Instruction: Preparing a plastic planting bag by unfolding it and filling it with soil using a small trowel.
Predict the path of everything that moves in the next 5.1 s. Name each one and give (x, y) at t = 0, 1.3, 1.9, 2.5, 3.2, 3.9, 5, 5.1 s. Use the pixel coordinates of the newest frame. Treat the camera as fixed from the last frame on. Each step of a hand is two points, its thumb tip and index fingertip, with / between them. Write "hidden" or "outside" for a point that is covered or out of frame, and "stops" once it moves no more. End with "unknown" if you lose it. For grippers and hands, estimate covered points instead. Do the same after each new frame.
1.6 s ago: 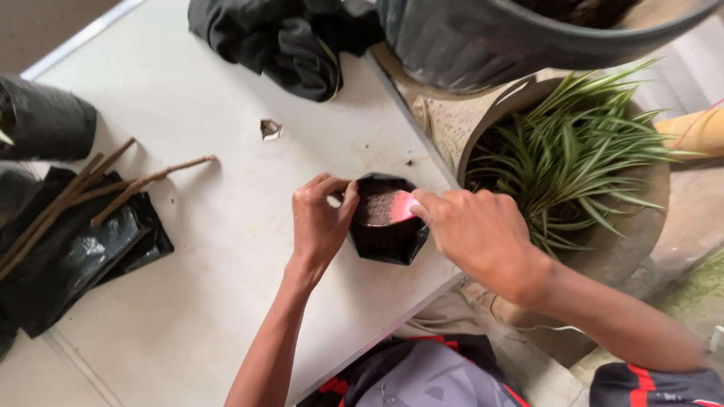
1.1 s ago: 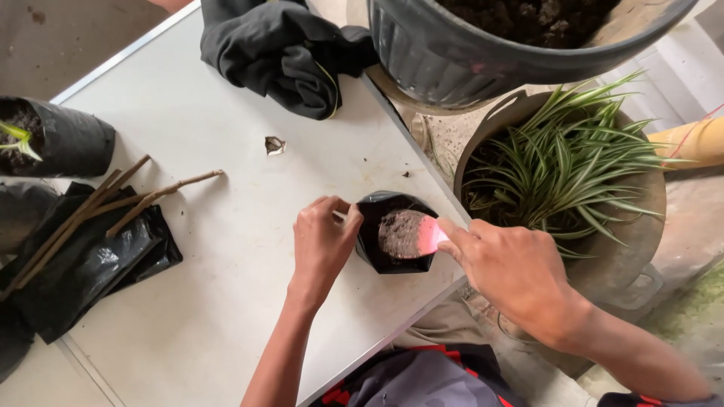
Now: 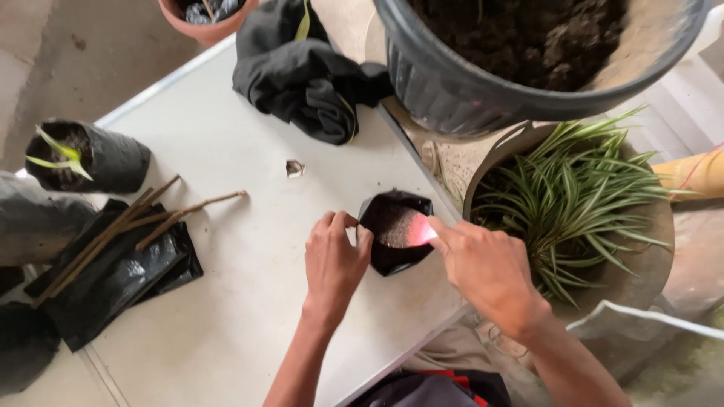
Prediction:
bright pink trowel: (416, 230) (427, 227) (430, 238) (415, 235) (435, 243) (427, 237) (571, 20) outside
left hand: (359, 230)/(355, 227) outside (362, 216)/(364, 211) (347, 217)/(353, 214) (382, 194)/(390, 188) (384, 201)/(378, 183) outside outside
right hand: (435, 242)/(428, 216) (438, 240)/(456, 237) (441, 246)/(458, 242) (435, 244)/(434, 228) (461, 261)/(458, 241) (445, 247)/(446, 233) (612, 34)/(614, 21) outside

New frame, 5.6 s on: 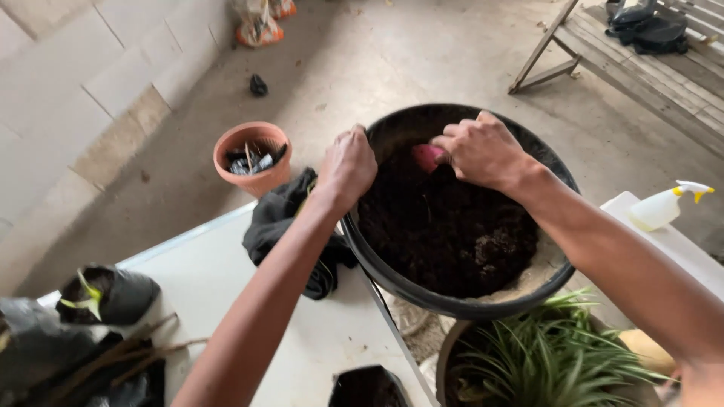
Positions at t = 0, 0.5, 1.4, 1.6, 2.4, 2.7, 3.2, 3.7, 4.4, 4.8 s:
bright pink trowel: (425, 157) (414, 181) (406, 190) (409, 189) (411, 184) (416, 178) (415, 185) (496, 248) (378, 402) (382, 393)
open black plastic planting bag: (368, 389) (368, 389) (368, 389) (368, 389) (368, 389) (368, 389) (368, 389) (368, 389) (379, 406) outside
left hand: (362, 151)/(361, 141) (361, 147)/(361, 136) (360, 143)/(361, 131) (366, 147)/(365, 135) (362, 142)/(360, 131) (361, 143)/(360, 132) (339, 142)/(342, 122) (337, 395)/(316, 371) outside outside
right hand: (434, 155)/(443, 149) (418, 180)/(425, 169) (416, 187)/(422, 181) (417, 186)/(422, 180) (415, 189)/(412, 173) (417, 184)/(421, 170) (429, 197)/(425, 172) (513, 265)/(499, 225) outside outside

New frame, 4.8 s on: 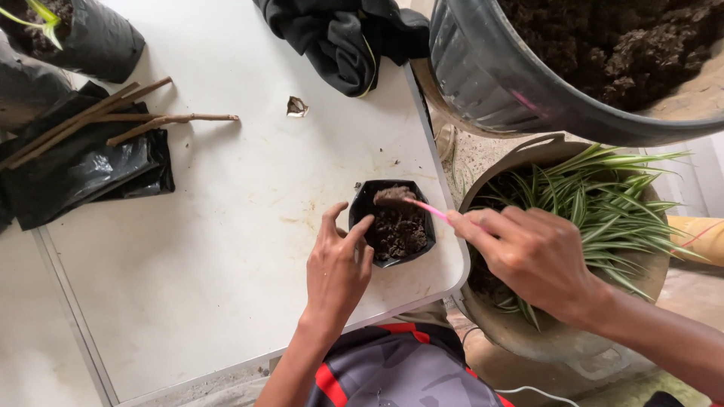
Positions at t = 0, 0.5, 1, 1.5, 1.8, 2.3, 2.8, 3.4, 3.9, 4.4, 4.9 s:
bright pink trowel: (416, 203) (428, 217) (410, 213) (483, 228) outside outside outside outside outside outside (468, 231)
left hand: (362, 245)/(371, 221) (358, 236)/(348, 219) (351, 231)/(350, 221) (327, 167)/(314, 138) outside outside outside outside outside (329, 97)/(340, 139) (370, 236)/(346, 243)
right hand: (472, 228)/(457, 225) (460, 231)/(451, 213) (428, 218)/(446, 213) (521, 236)/(504, 197) outside outside outside outside outside outside (497, 244)/(485, 210)

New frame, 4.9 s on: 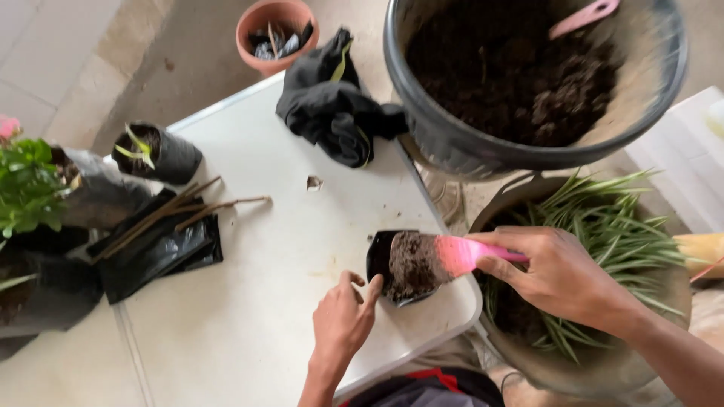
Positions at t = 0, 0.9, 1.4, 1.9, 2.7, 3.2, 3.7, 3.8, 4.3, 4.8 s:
bright pink trowel: (452, 257) (418, 259) (427, 260) (416, 248) (411, 255) (397, 255) (411, 262) (413, 264) (413, 260) (419, 264)
left hand: (380, 277)/(363, 288) (374, 283)/(370, 295) (361, 266)/(357, 275) (359, 266)/(354, 276) (370, 280)/(362, 296) (368, 280)/(359, 295) (365, 280)/(364, 293) (365, 279)/(362, 292) (368, 271)/(356, 263) (367, 288)/(359, 256)
right hand: (475, 262)/(465, 239) (435, 264)/(443, 256) (443, 263)/(459, 263) (430, 251)/(445, 248) (458, 271)/(408, 245) (427, 262)/(405, 249) (438, 276)/(442, 278) (461, 282)/(416, 255) (450, 267)/(411, 244) (454, 268)/(422, 248)

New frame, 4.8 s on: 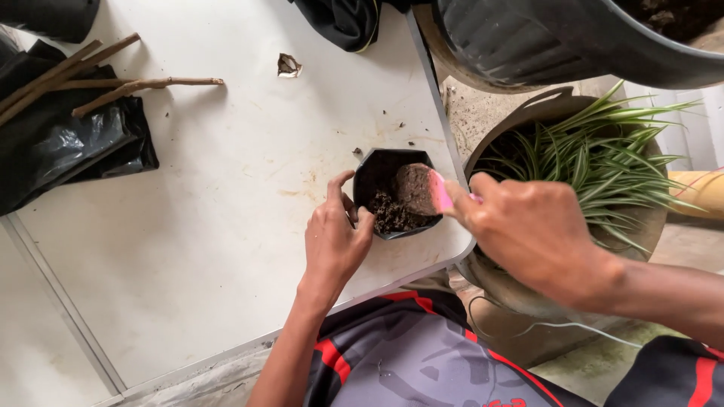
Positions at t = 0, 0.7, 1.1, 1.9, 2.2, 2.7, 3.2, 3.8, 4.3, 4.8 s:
bright pink trowel: (434, 192) (420, 189) (425, 193) (424, 212) (431, 194) (442, 190) (424, 212) (418, 209) (429, 192) (439, 186)
left hand: (360, 213)/(352, 173) (355, 210)/(357, 181) (358, 211)/(358, 179) (368, 184)/(354, 155) (364, 171)/(364, 152) (366, 168)/(364, 150) (360, 169)/(359, 151) (357, 200)/(352, 162) stops
right hand: (479, 202)/(442, 172) (459, 198)/(446, 188) (449, 204)/(454, 195) (472, 264)/(433, 218) (472, 256)/(442, 207) (479, 234)/(454, 193) (470, 263)/(438, 222) (451, 263)/(434, 218) (459, 256)/(443, 207) (474, 244)/(455, 203)

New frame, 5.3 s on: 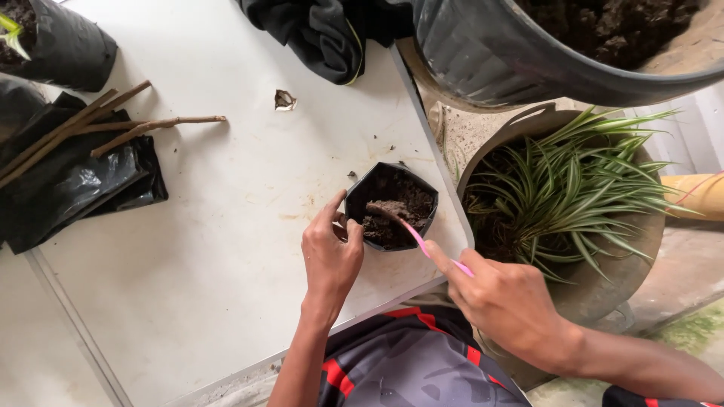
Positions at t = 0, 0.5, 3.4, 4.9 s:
bright pink trowel: (412, 231) (435, 208) outside outside
left hand: (349, 224)/(343, 188) (353, 217)/(338, 193) (493, 82)/(525, 38) outside
right hand: (458, 278)/(426, 242) (485, 246)/(455, 214) outside outside

